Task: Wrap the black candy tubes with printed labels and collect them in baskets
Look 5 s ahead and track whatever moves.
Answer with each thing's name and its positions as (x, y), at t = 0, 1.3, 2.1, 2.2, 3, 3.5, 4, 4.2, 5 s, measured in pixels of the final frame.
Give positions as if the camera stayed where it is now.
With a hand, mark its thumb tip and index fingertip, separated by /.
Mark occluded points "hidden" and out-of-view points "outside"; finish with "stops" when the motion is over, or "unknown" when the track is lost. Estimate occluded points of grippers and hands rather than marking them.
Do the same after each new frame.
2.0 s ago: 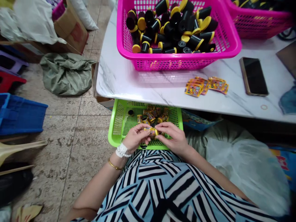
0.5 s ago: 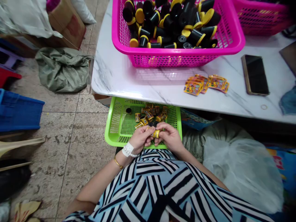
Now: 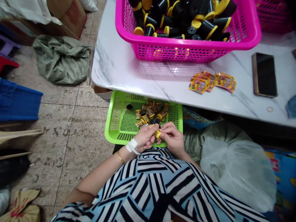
orange printed label sleeve: hidden hidden (194, 84) (194, 85) (157, 115) (147, 108) (144, 115) (148, 114) (138, 116)
orange printed label sleeve: hidden hidden hidden hidden (159, 125) (161, 106) (163, 87) stops
left hand: (160, 124)/(158, 136) (156, 124)/(156, 132) (158, 120)/(155, 117) (165, 117)/(163, 116) (149, 110)/(147, 115) (145, 105)/(142, 108) (140, 110)/(136, 115) (130, 114)/(133, 116) (135, 119)/(136, 120)
right hand: (161, 135)/(161, 133) (161, 129)/(161, 128) (197, 90)/(193, 92) (195, 93)/(191, 96) (162, 111)/(164, 122) (161, 94)/(165, 103) (152, 111)/(152, 116) (154, 110)/(155, 120) (145, 119)/(142, 124)

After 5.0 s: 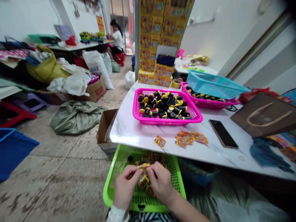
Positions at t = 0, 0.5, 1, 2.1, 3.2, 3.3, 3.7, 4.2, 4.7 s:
black tube with yellow cap: hidden hidden hidden (168, 111) (152, 170) (152, 170) (151, 168) (152, 172) (148, 174)
orange printed label sleeve: (144, 166) (145, 162) (136, 165) (141, 170) (144, 170) (144, 171) (144, 170) (145, 171) (146, 173)
left hand: (142, 169)/(142, 170) (131, 166)/(132, 164) (138, 167)/(139, 166) (139, 169)/(139, 169) (143, 166)/(142, 168) (143, 166)/(143, 167) (143, 166)/(143, 169) (144, 172)/(142, 164) (153, 180)/(151, 172)
right hand: (150, 169)/(148, 175) (151, 160)/(151, 167) (145, 167)/(144, 173) (168, 118)/(167, 114) (151, 170)/(147, 162) (151, 170)/(148, 163) (150, 172)/(147, 166) (150, 179)/(153, 171) (153, 183)/(150, 167)

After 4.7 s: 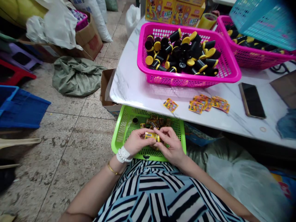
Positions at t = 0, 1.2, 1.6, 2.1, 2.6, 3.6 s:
black tube with yellow cap: (153, 137) (157, 141) (157, 142) (150, 135) (132, 125) (132, 125)
orange printed label sleeve: (151, 136) (157, 140) (156, 140) (150, 135) (132, 125) (132, 125)
orange printed label sleeve: (170, 105) (170, 105) (170, 105) (170, 105) (170, 104) (162, 130)
left hand: (157, 142)/(155, 134) (159, 134)/(156, 140) (157, 135)/(157, 142) (154, 132)/(151, 137) (163, 122)/(160, 124) (157, 128)/(154, 131)
right hand: (157, 144)/(154, 130) (159, 141)/(160, 139) (162, 145)/(160, 140) (165, 135)/(164, 127) (169, 110)/(171, 103) (165, 128)/(166, 135)

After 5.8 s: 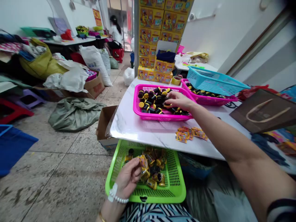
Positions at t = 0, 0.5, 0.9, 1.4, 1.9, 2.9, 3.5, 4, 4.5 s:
black tube with yellow cap: (167, 103) (156, 163) (157, 161) (155, 164) (156, 164) (154, 166) (155, 172) (155, 171) (155, 177)
orange printed label sleeve: (143, 162) (147, 164) (149, 162) (147, 165) (149, 164) (152, 166) (154, 172) (154, 171) (155, 176)
left hand: (141, 160)/(141, 161) (147, 163)/(146, 163) (148, 162)/(146, 163) (146, 163)/(144, 166) (146, 163)/(145, 166) (157, 169)/(157, 168) (155, 174)/(155, 169) (153, 173)/(152, 167) (157, 179)/(160, 173)
right hand: (168, 99)/(166, 98) (158, 167)/(153, 157) (157, 164)/(155, 159) (155, 170)/(156, 164) (156, 169)/(157, 164) (157, 174)/(156, 159) (158, 177)/(160, 171) (158, 177)/(159, 169) (159, 173)/(158, 176)

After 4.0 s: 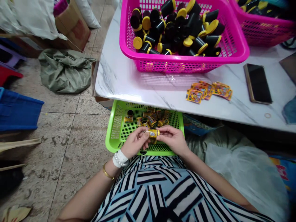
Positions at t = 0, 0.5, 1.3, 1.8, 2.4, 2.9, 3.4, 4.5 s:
black tube with yellow cap: (154, 133) (153, 138) (150, 131) (150, 131) (153, 133) (155, 138) (156, 140) (159, 142)
orange printed label sleeve: (152, 133) (153, 138) (149, 132) (149, 130) (152, 133) (154, 137) (154, 139) (158, 140)
left hand: (151, 135)/(150, 129) (154, 141)/(159, 135) (153, 138)/(153, 126) (152, 133)/(151, 130) (152, 131)/(151, 136) (152, 133)/(156, 135) (154, 137)/(154, 140) (160, 134)/(159, 140)
right hand: (156, 139)/(157, 131) (157, 135)/(156, 137) (154, 131)/(153, 133) (153, 138)/(154, 131) (155, 139)/(156, 131) (154, 144)/(154, 133) (157, 144)/(155, 135) (161, 145)/(160, 139)

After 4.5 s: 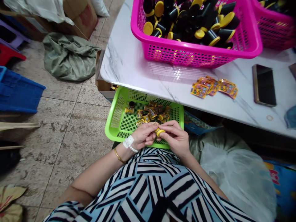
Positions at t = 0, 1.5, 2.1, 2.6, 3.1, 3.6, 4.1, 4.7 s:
black tube with yellow cap: (159, 131) (157, 131) (156, 132) (154, 131) (157, 136) (153, 134) (157, 132) (155, 130)
orange printed label sleeve: (158, 130) (156, 131) (155, 132) (153, 131) (156, 136) (152, 134) (156, 131) (154, 130)
left hand: (161, 124)/(158, 130) (154, 128)/(151, 130) (153, 128)/(150, 128) (156, 136)/(158, 129) (156, 141)/(162, 136) (153, 137)/(154, 134) (159, 136)/(160, 130) (156, 132)/(155, 127)
right hand: (161, 135)/(160, 128) (159, 135)/(162, 131) (158, 137)/(160, 131) (159, 137)/(161, 131) (157, 139)/(159, 135) (157, 140)/(159, 135) (161, 132)/(160, 133) (157, 136)/(159, 129)

